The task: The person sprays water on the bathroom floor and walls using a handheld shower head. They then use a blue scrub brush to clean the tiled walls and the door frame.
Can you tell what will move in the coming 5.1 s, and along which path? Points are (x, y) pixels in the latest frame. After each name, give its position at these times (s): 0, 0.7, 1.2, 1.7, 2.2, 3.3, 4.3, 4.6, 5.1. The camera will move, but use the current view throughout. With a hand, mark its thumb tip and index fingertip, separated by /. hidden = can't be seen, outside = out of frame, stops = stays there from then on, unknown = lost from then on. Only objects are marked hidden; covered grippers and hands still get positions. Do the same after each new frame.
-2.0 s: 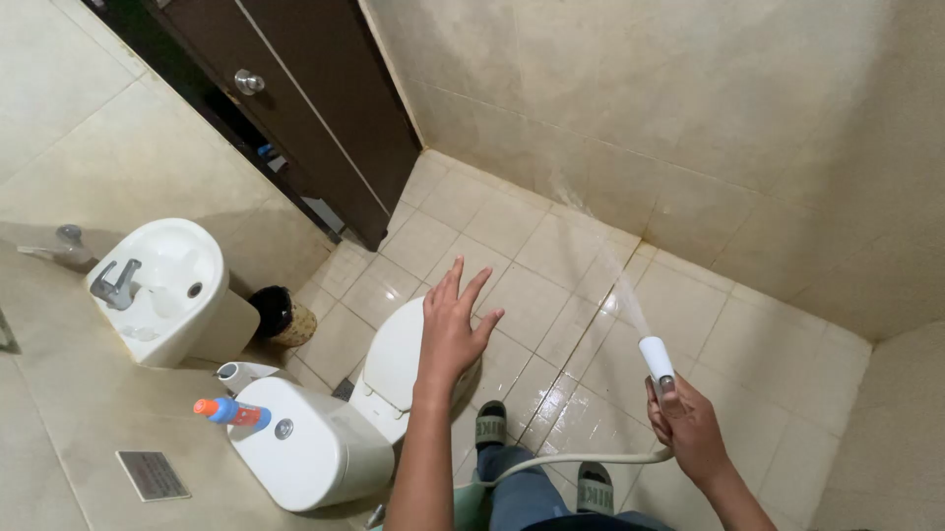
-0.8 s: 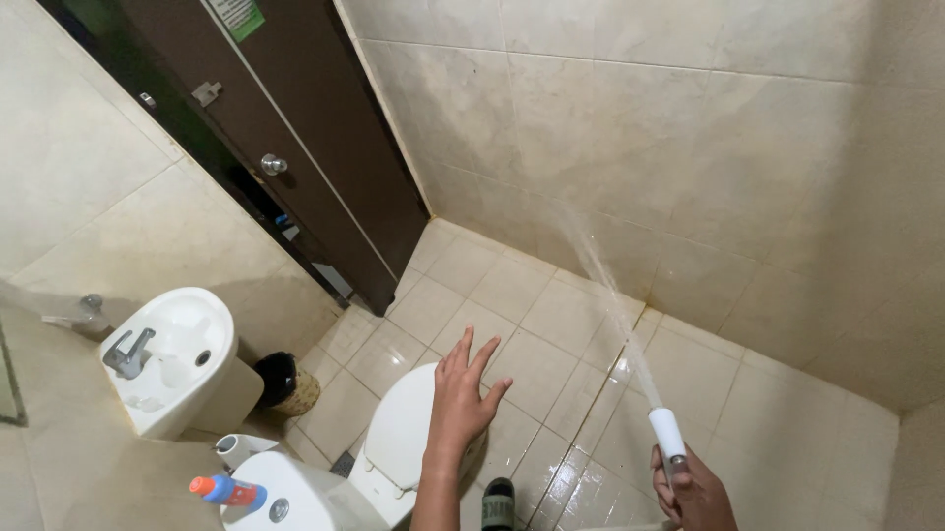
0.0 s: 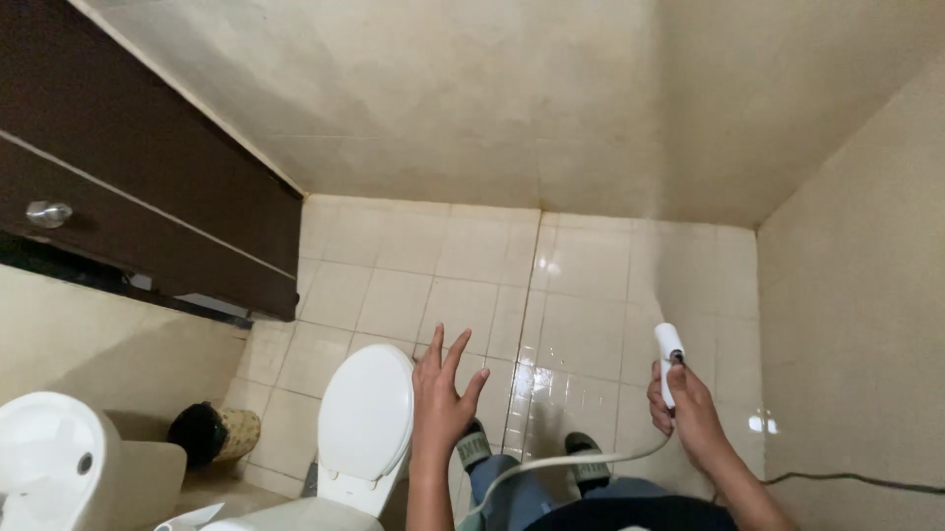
white handheld sprayer with hose: (670, 357) (642, 365) (689, 359) (666, 372) (720, 407) (663, 390) (664, 366) (672, 362) (657, 363)
left hand: (486, 372)/(466, 330) (507, 375)/(490, 332) (516, 375)/(501, 334) (520, 386)/(505, 343) (548, 402)/(537, 355) (538, 398)/(525, 357) (527, 399)/(512, 361) stops
right hand: (679, 364)/(653, 378) (655, 372)/(629, 391) (697, 365)/(667, 380) (674, 380)/(649, 396) (702, 411)/(690, 421) (671, 393)/(648, 415) (677, 365)/(654, 393) (687, 363)/(658, 387) (678, 360)/(648, 394)

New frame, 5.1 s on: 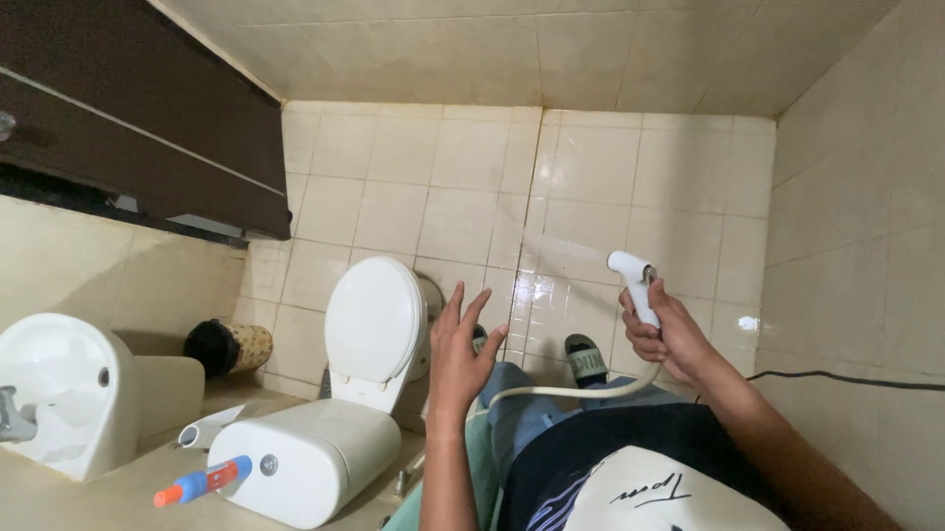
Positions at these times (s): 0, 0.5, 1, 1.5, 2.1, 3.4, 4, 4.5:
white handheld sprayer with hose: (639, 280) (679, 264) (700, 266) (675, 282) (718, 288) (714, 285) (706, 282) (730, 285)
left hand: (506, 328)/(487, 291) (506, 330)/(488, 293) (506, 330)/(488, 293) (498, 302)/(479, 258) (491, 301)/(473, 261) (478, 298)/(457, 257) (482, 299)/(462, 259) (485, 300)/(466, 260)
right hand: (661, 276)/(630, 312) (699, 269)/(656, 290) (700, 273)/(671, 282) (670, 291)/(652, 307) (701, 290)/(690, 305) (698, 287)/(686, 300) (690, 289)/(677, 301) (718, 281)/(700, 299)

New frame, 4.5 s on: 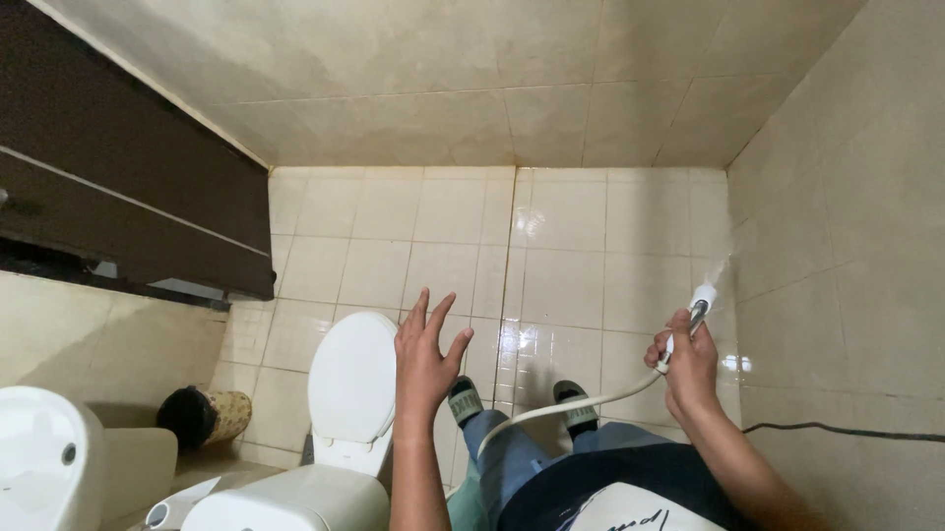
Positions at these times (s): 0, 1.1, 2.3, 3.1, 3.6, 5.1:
white handheld sprayer with hose: (695, 313) (633, 317) (652, 303) (639, 341) (636, 341) (598, 364)
left hand: (471, 332)/(451, 295) (473, 335)/(454, 296) (489, 350)/(469, 312) (492, 376)/(472, 339) (495, 373)/(476, 338) (494, 357)/(474, 320)
right hand: (684, 310)/(670, 327) (643, 321)/(619, 346) (658, 322)/(633, 322) (628, 352)/(634, 384) (612, 367)/(636, 379) (585, 402)/(614, 404)

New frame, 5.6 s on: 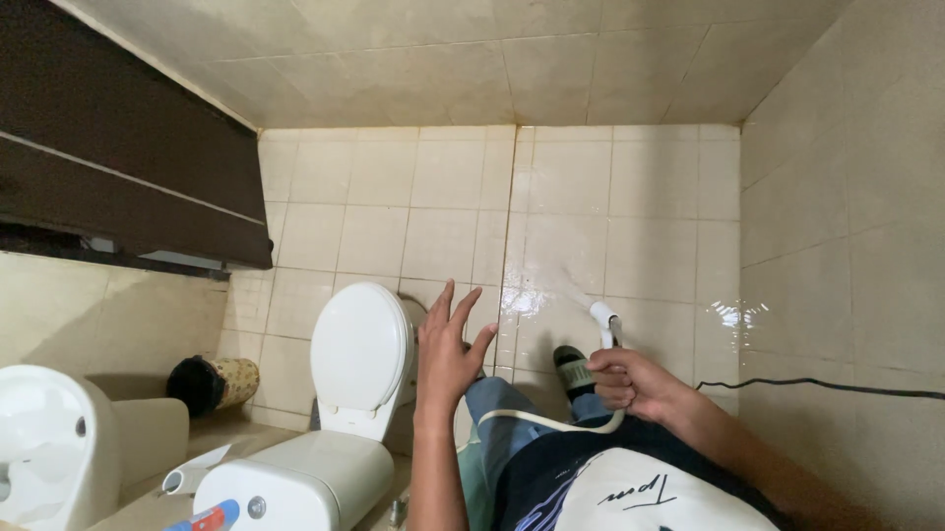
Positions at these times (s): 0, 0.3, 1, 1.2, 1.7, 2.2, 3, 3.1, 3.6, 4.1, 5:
white handheld sprayer with hose: (610, 327) (608, 327) (619, 318) (624, 318) (654, 315) (695, 305) (704, 286) (713, 282) (695, 269) (703, 273) (693, 274)
right hand: (591, 363)/(624, 367) (594, 368)/(622, 370) (598, 360)/(630, 364) (601, 361)/(633, 364) (618, 352)/(652, 360) (652, 334)/(682, 348) (661, 318)/(692, 330) (671, 312)/(700, 324) (705, 275)/(675, 281) (714, 283)/(679, 289) (706, 284)/(667, 292)

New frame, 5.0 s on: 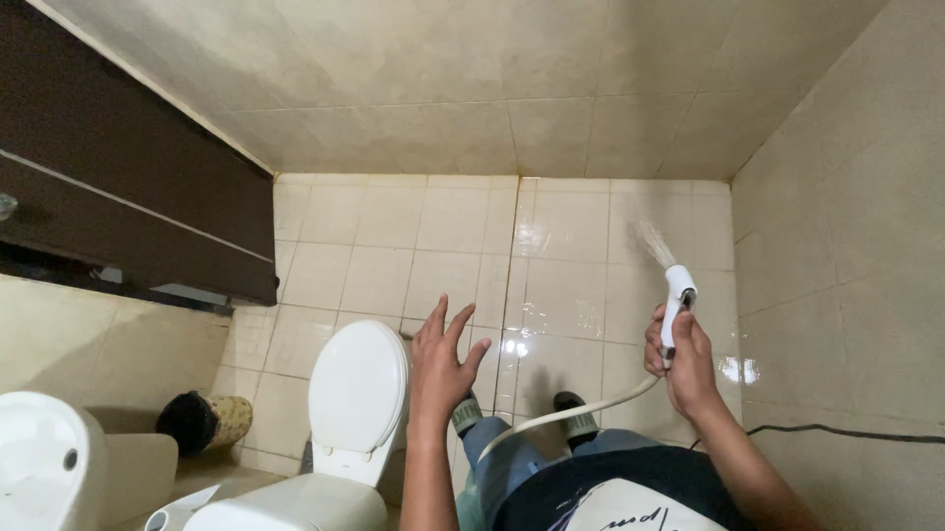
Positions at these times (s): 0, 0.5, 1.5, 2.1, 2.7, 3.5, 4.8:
white handheld sprayer with hose: (679, 301) (689, 302) (679, 308) (667, 302) (682, 288) (685, 289) (698, 294)
left hand: (489, 343)/(470, 307) (492, 349)/(474, 310) (483, 343)/(462, 299) (481, 339)/(457, 295) (474, 331)/(448, 290) (447, 315)/(422, 272) (468, 317)/(448, 268)

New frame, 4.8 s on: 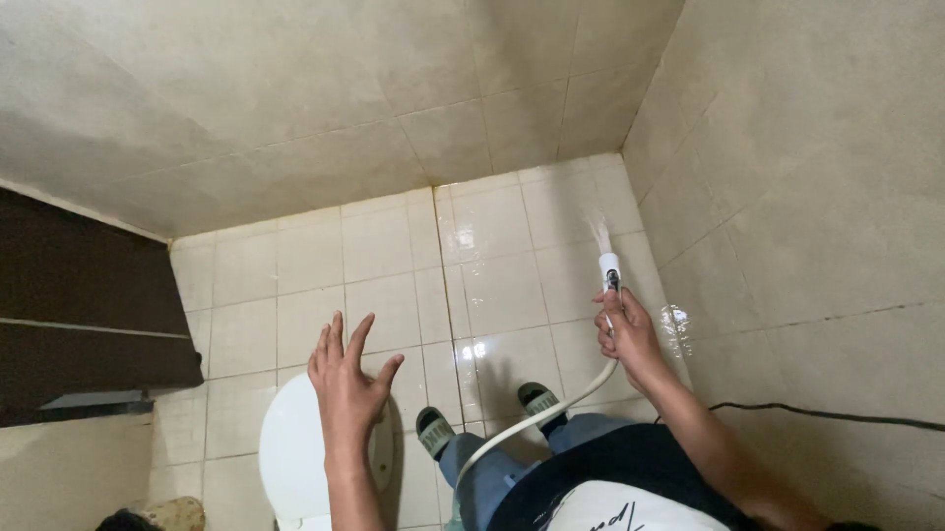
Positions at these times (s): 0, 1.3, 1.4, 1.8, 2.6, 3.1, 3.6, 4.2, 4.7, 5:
white handheld sprayer with hose: (611, 280) (601, 290) (600, 291) (610, 289) (603, 282) (564, 261) (528, 254) (570, 264) (582, 264) (573, 265)
left hand: (402, 359)/(369, 315) (408, 352)/(375, 307) (410, 353)/(377, 308) (404, 349)/(368, 304) (405, 353)/(371, 305) (384, 337)/(353, 285) (372, 329)/(339, 278) (359, 325)/(324, 279) (368, 316)/(333, 273) (386, 302)/(352, 257)
right hand: (609, 291)/(595, 303) (603, 304)/(587, 311) (601, 306)/(585, 311) (609, 301)/(594, 308) (600, 293)/(587, 304) (560, 276)/(552, 286) (523, 266)/(522, 282) (571, 280)/(558, 289) (583, 277)/(569, 287) (575, 279)/(563, 289)

